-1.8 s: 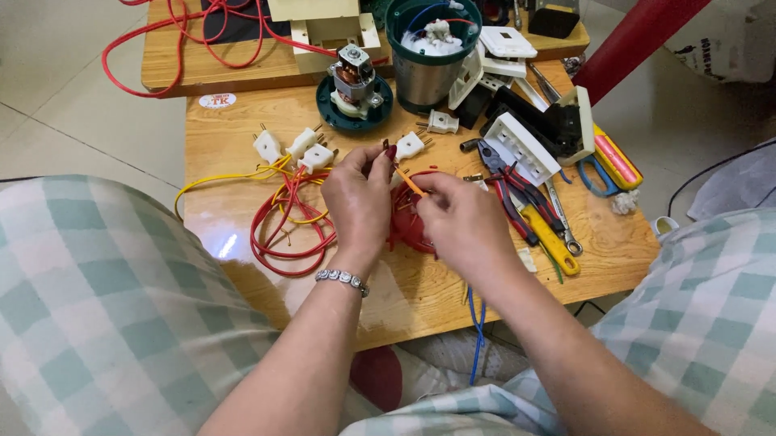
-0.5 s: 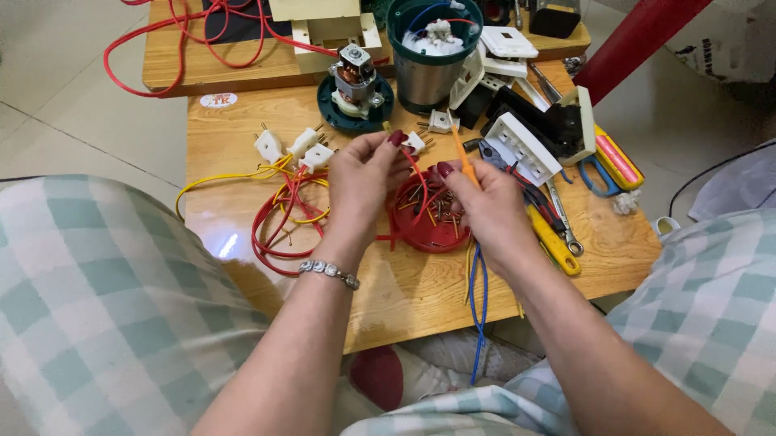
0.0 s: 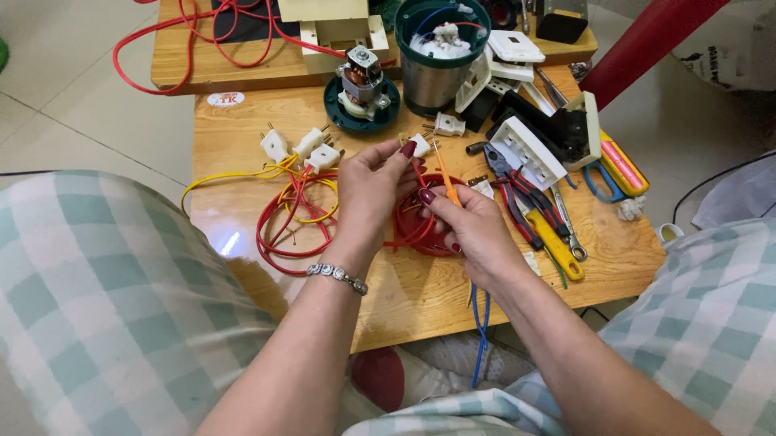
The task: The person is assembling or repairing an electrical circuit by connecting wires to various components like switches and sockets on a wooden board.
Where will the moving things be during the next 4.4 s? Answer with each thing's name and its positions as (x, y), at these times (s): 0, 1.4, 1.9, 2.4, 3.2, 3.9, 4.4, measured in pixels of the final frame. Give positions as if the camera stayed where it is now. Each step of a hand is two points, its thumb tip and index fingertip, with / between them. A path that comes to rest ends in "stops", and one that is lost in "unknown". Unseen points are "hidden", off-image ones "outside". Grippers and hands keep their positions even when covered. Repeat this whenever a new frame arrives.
orange screwdriver: (451, 191) (498, 150) (494, 151) (452, 190) (469, 213) (472, 216) (475, 215)
coiled red wire: (325, 246) (336, 231) stops
small brass plug pin: (403, 140) (465, 169) (461, 165) (428, 150) (430, 152) (436, 158) (444, 165)
left hand: (405, 148)/(402, 144) (447, 183)/(457, 170) (447, 182)/(450, 174) (411, 167)/(414, 164) (417, 170)/(419, 163) (416, 171)/(420, 166) (424, 175)/(432, 172)
right hand: (428, 196)/(429, 196) (480, 164)/(477, 173) (473, 159)/(469, 165) (460, 192)/(446, 160) (456, 181)/(443, 158) (456, 186)/(443, 163) (455, 180)/(446, 168)

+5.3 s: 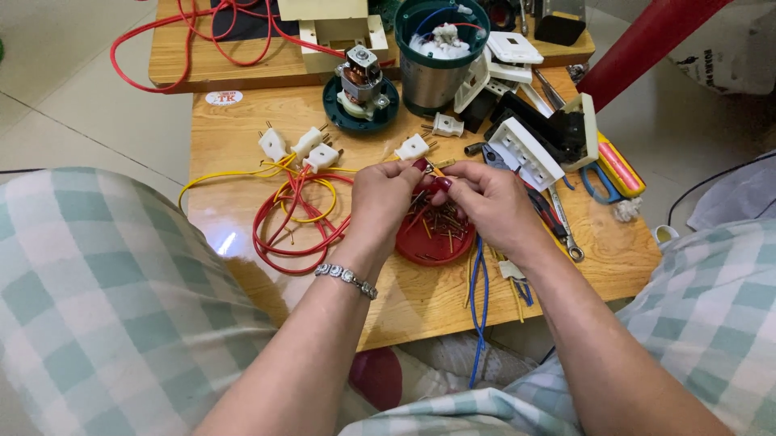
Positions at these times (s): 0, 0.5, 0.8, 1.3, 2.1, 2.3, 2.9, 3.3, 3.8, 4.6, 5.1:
orange screwdriver: (444, 178) (441, 182) (495, 172) (498, 167) (495, 171) (496, 171) (498, 171) (498, 181) (500, 178) (466, 198) (468, 199)
small brass plug pin: (443, 165) (443, 160) (446, 161) (460, 159) (456, 169) (456, 169) (459, 163) (463, 158) (463, 154) (433, 126) (420, 135)
left hand: (418, 172)/(425, 169) (415, 168)/(419, 163) (424, 165)/(433, 167) (443, 169)/(440, 174) (437, 178)/(441, 175) (438, 177)/(441, 171) (441, 175)/(442, 168) (447, 175)/(451, 168) (446, 171)/(450, 169) (424, 154)/(427, 154) (422, 158)/(426, 160)
right hand: (450, 184)/(439, 175) (448, 191)/(438, 170) (472, 152)/(460, 156) (466, 162)/(462, 165) (465, 167)/(460, 168) (466, 165)/(461, 169) (468, 158)/(465, 163) (472, 147)/(468, 155) (478, 140)/(475, 150) (424, 194)/(426, 182) (433, 195)/(430, 183)

